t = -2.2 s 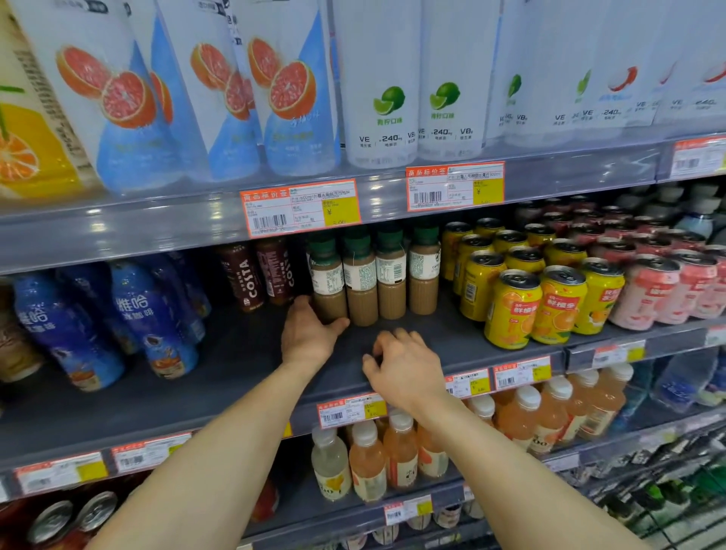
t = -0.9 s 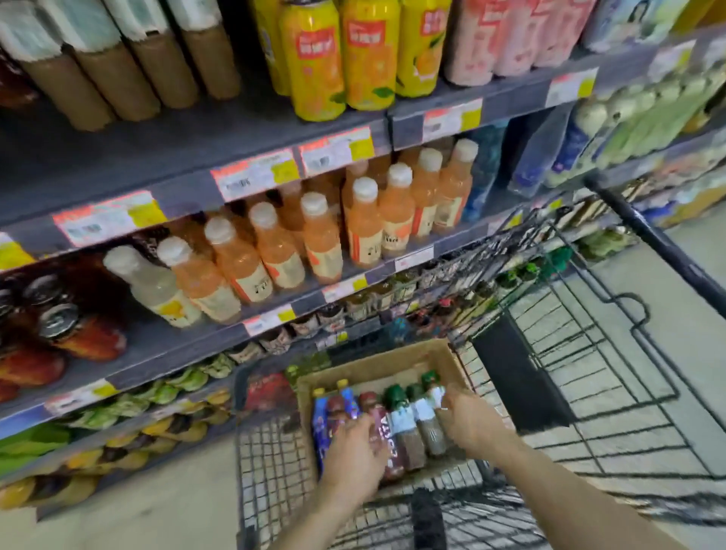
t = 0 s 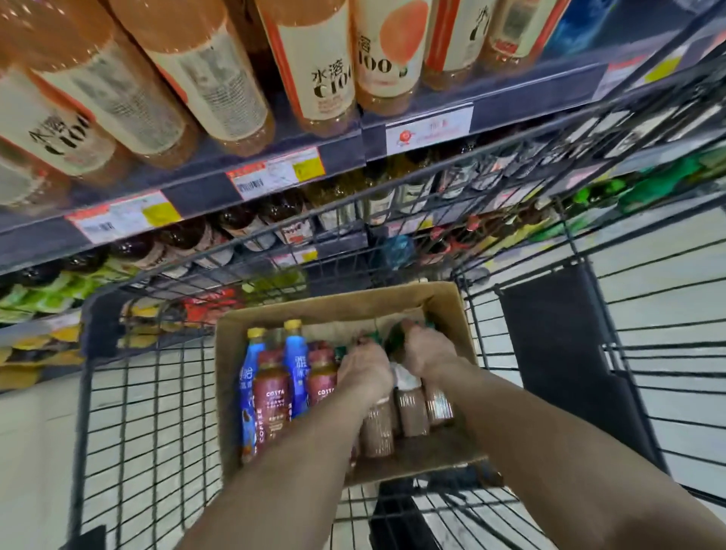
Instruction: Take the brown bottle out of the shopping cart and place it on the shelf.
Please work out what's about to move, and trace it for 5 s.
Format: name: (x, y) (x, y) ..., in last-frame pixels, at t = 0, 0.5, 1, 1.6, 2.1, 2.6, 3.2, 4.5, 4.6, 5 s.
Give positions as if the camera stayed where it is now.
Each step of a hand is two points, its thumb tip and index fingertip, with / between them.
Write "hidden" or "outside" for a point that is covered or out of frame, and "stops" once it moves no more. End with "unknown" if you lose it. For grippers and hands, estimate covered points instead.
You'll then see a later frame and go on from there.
brown Starbucks bottle with green cap: (377, 414) (374, 408) (373, 410) (345, 447) (134, 505) hidden hidden hidden hidden hidden
brown Starbucks bottle with green cap: (410, 395) (407, 398) (400, 400) (413, 417) (312, 437) hidden hidden hidden hidden hidden
left hand: (391, 372)/(369, 352) (395, 398)/(368, 351) (390, 419)/(366, 368) (373, 449)/(336, 394) (196, 513)/(151, 434) unknown
right hand: (395, 353)/(402, 334) (389, 367)/(405, 338) (384, 403)/(394, 368) (384, 422)/(409, 373) (274, 471)/(314, 383) unknown

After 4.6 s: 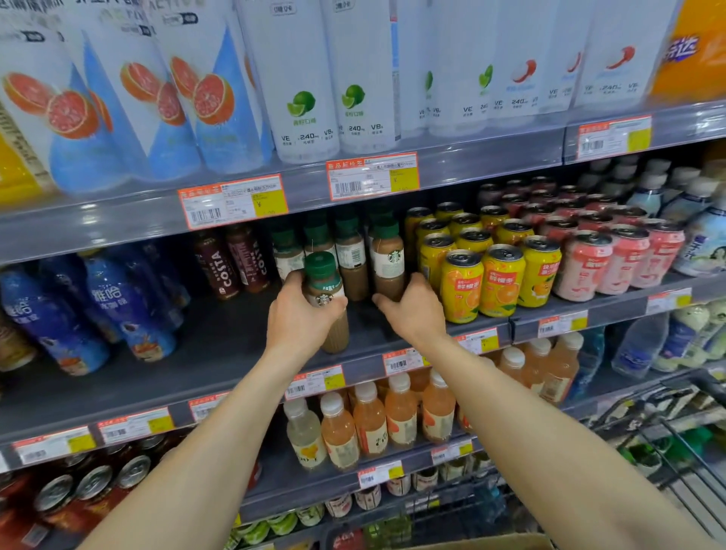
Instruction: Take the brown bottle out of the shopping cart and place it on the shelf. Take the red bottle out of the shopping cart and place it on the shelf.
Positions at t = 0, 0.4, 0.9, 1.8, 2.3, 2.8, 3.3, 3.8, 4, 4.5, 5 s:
brown Starbucks bottle with green cap: (327, 302) (342, 292) (353, 274) stops
left hand: (343, 297)/(323, 276) (357, 333)/(337, 314) (367, 308)/(344, 301) (353, 326)/(336, 304) (373, 540)/(365, 506) outside outside outside outside outside outside
right hand: (375, 296)/(405, 285) (375, 356)/(390, 325) (378, 356)/(391, 325) (379, 359)/(390, 327) (453, 484)/(459, 445) outside outside outside outside outside outside

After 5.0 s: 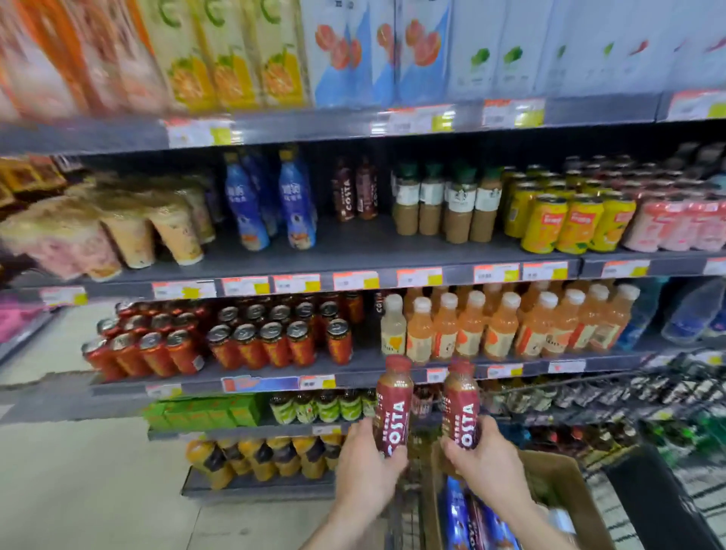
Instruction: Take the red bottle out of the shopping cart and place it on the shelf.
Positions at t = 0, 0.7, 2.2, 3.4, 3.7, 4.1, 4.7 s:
red Costa coffee bottle: (394, 407) (346, 286) (326, 222) (338, 200) stops
red Costa coffee bottle: (461, 408) (400, 241) (365, 197) stops
left hand: (405, 444)/(384, 425) (361, 319)/(342, 307) (348, 241)/(331, 231) (353, 223)/(335, 210) (351, 220)/(335, 208) (361, 219)/(332, 212) (375, 253)/(366, 239)
right hand: (442, 437)/(465, 428) (380, 265)/(406, 250) (361, 222)/(376, 213) (377, 250)/(380, 250) (376, 251)/(379, 249) (377, 250)/(380, 248) (382, 252)/(388, 246)

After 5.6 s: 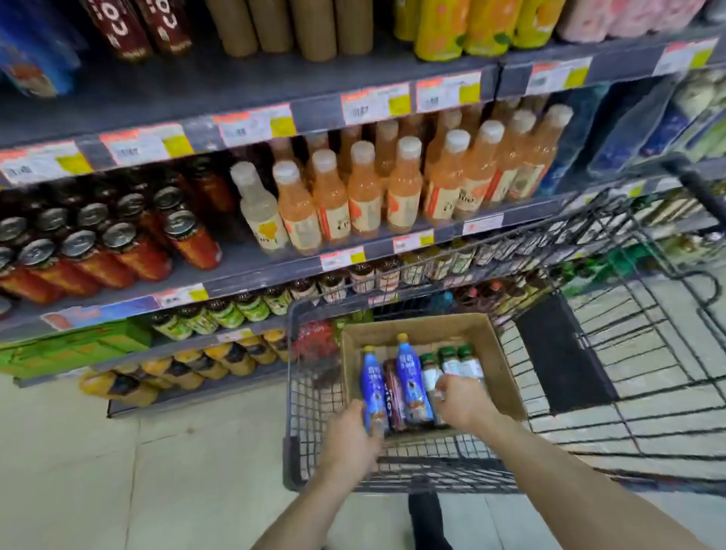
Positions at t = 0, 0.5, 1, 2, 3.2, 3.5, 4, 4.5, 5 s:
blue bottle with yellow cap: (373, 389) (374, 380) (374, 381) (277, 381) outside outside outside outside outside
blue bottle with yellow cap: (412, 380) (409, 370) (409, 370) (369, 375) outside outside outside outside outside
left hand: (380, 418)/(373, 413) (384, 405)/(370, 403) (390, 411)/(372, 414) (305, 436)/(274, 413) outside outside outside outside outside
right hand: (432, 397)/(439, 395) (404, 397)/(421, 393) (400, 393)/(423, 387) (353, 429)/(385, 412) outside outside outside/(11, 45) outside/(40, 77) outside/(40, 83)

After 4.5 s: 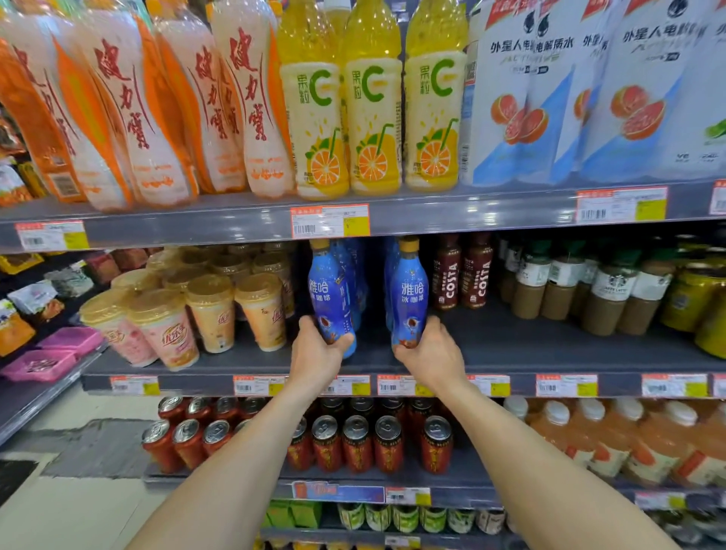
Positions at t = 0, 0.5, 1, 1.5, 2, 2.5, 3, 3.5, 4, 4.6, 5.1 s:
left hand: (351, 334)/(327, 324) (355, 350)/(330, 334) (359, 341)/(332, 325) (358, 341)/(332, 325) (355, 362)/(331, 334) outside outside outside outside outside outside
right hand: (395, 344)/(421, 329) (395, 345)/(419, 332) (393, 347)/(419, 331) (393, 347)/(417, 334) (408, 356)/(433, 324) outside outside outside outside outside outside

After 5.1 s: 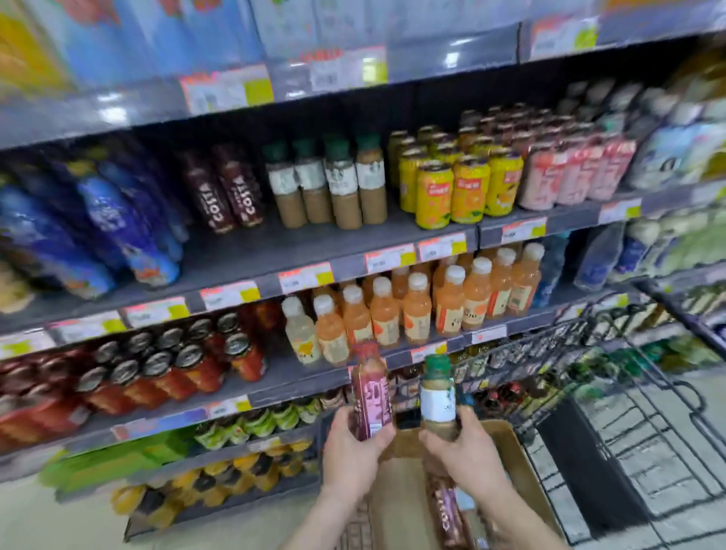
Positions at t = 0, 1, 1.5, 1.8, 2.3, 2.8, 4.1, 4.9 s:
red Costa coffee bottle: (370, 392) (197, 230) (202, 205) (206, 213) (207, 210) (206, 208) stops
brown Starbucks bottle with green cap: (438, 403) (332, 306) (341, 265) (322, 249) (314, 248) (287, 202) (307, 191) (308, 193)
left hand: (393, 433)/(373, 420) (231, 260)/(197, 258) (231, 224)/(191, 227) (241, 233)/(197, 233) (230, 235)/(202, 233) (226, 235)/(203, 237) (225, 239)/(203, 237) (225, 253)/(208, 240)
right hand: (421, 437)/(441, 423) (305, 334)/(334, 303) (318, 291)/(341, 268) (300, 275)/(324, 253) (297, 274)/(319, 255) (269, 227)/(295, 206) (295, 222)/(327, 226) (337, 249)/(351, 235)

